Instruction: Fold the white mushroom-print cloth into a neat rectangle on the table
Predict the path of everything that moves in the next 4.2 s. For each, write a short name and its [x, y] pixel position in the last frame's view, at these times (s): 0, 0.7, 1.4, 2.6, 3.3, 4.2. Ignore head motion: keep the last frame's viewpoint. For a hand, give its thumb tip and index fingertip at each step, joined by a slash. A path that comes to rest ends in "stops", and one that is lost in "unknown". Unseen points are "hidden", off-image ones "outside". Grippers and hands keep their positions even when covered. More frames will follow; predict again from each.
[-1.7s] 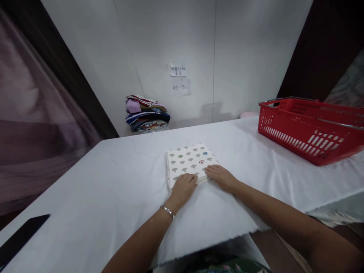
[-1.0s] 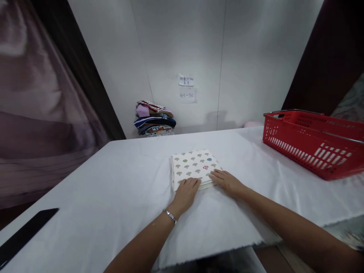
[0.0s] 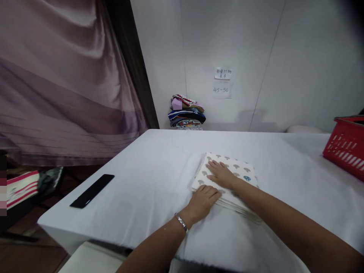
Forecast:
left hand: [214, 198]/[223, 195] [214, 199]/[222, 195] [213, 199]/[222, 194] [211, 197]/[224, 193] [246, 215]/[247, 216] [270, 217]/[266, 213]
right hand: [207, 176]/[204, 165] [201, 169]/[201, 160] [200, 165]/[201, 158] [231, 182]/[226, 174] [263, 215]/[257, 200] [272, 217]/[264, 201]

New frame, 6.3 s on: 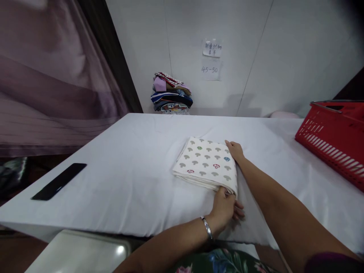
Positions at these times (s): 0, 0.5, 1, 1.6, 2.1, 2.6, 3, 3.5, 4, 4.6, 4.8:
left hand: [236, 194]/[234, 192] [235, 193]/[233, 191] [236, 196]/[234, 194] [239, 199]/[237, 197] [221, 203]/[226, 196] [206, 182]/[213, 179] [184, 175]/[190, 171] [185, 161]/[181, 156] [189, 166]/[185, 159] [189, 149]/[187, 154] [186, 152]/[184, 156]
right hand: [226, 141]/[229, 149] [224, 144]/[225, 150] [222, 140]/[226, 149] [230, 157]/[230, 152] [239, 188]/[235, 179] [232, 194]/[224, 186] [229, 194]/[220, 185] [225, 191]/[214, 181] [229, 183]/[221, 172] [190, 197]/[186, 183] [191, 195]/[185, 186]

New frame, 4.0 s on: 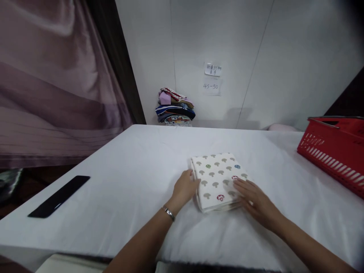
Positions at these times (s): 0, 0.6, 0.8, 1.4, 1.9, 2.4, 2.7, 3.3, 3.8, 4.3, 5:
white mushroom-print cloth: [220, 179] [223, 178] [222, 176] [220, 174] [224, 175] [224, 175] [224, 175] [224, 179] [225, 179] [225, 177] [225, 171]
left hand: [198, 179]/[193, 172] [196, 162]/[194, 166] [193, 164]/[191, 169] [193, 163]/[192, 167] [204, 167]/[201, 157] [206, 171]/[203, 163] [206, 171]/[203, 163] [207, 170]/[203, 163] [207, 169]/[203, 162] [207, 170]/[203, 163] [234, 192]/[235, 190]
right hand: [241, 198]/[231, 186] [200, 213]/[196, 198] [201, 211]/[195, 201] [199, 212]/[193, 203] [197, 212]/[191, 200] [218, 197]/[210, 185] [236, 178]/[231, 171] [263, 199]/[260, 186] [260, 195]/[253, 183] [263, 195]/[259, 185] [267, 195]/[261, 191]

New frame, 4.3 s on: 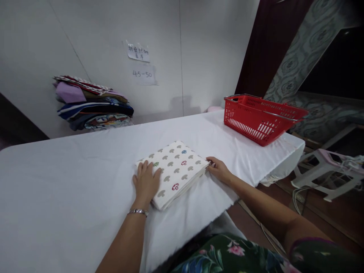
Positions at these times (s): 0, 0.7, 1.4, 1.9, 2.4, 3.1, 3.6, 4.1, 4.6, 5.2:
left hand: [158, 168]/[153, 164] [188, 177]/[188, 174] [188, 177]/[188, 174] [188, 178]/[188, 174] [187, 178]/[188, 174] [188, 178]/[188, 174] [188, 178]/[188, 174] [190, 183]/[188, 173] [188, 180]/[189, 173] [188, 179]/[189, 173]
right hand: [209, 166]/[205, 160] [212, 165]/[208, 164] [209, 163]/[205, 163] [212, 167]/[208, 166] [211, 169]/[208, 165] [211, 166]/[207, 160] [212, 166]/[209, 164] [211, 168]/[207, 168] stops

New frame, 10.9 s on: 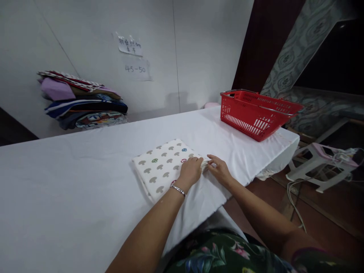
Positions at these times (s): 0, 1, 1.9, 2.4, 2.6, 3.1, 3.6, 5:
white mushroom-print cloth: [168, 166] [169, 167] [170, 167] [169, 168] [169, 168] [169, 168] [170, 168] [167, 173]
left hand: [199, 168]/[203, 163] [199, 168]/[202, 167] [203, 170]/[204, 169] [202, 172]/[204, 169] [202, 171]/[205, 167] [203, 170]/[206, 166] [203, 172]/[206, 168] [145, 177]/[139, 174]
right hand: [210, 165]/[208, 166] [209, 166]/[209, 167] [210, 166]/[209, 167] [211, 167]/[209, 169] [210, 167]/[208, 168] [210, 167]/[206, 166] [210, 166]/[205, 159] [178, 172]/[171, 164]

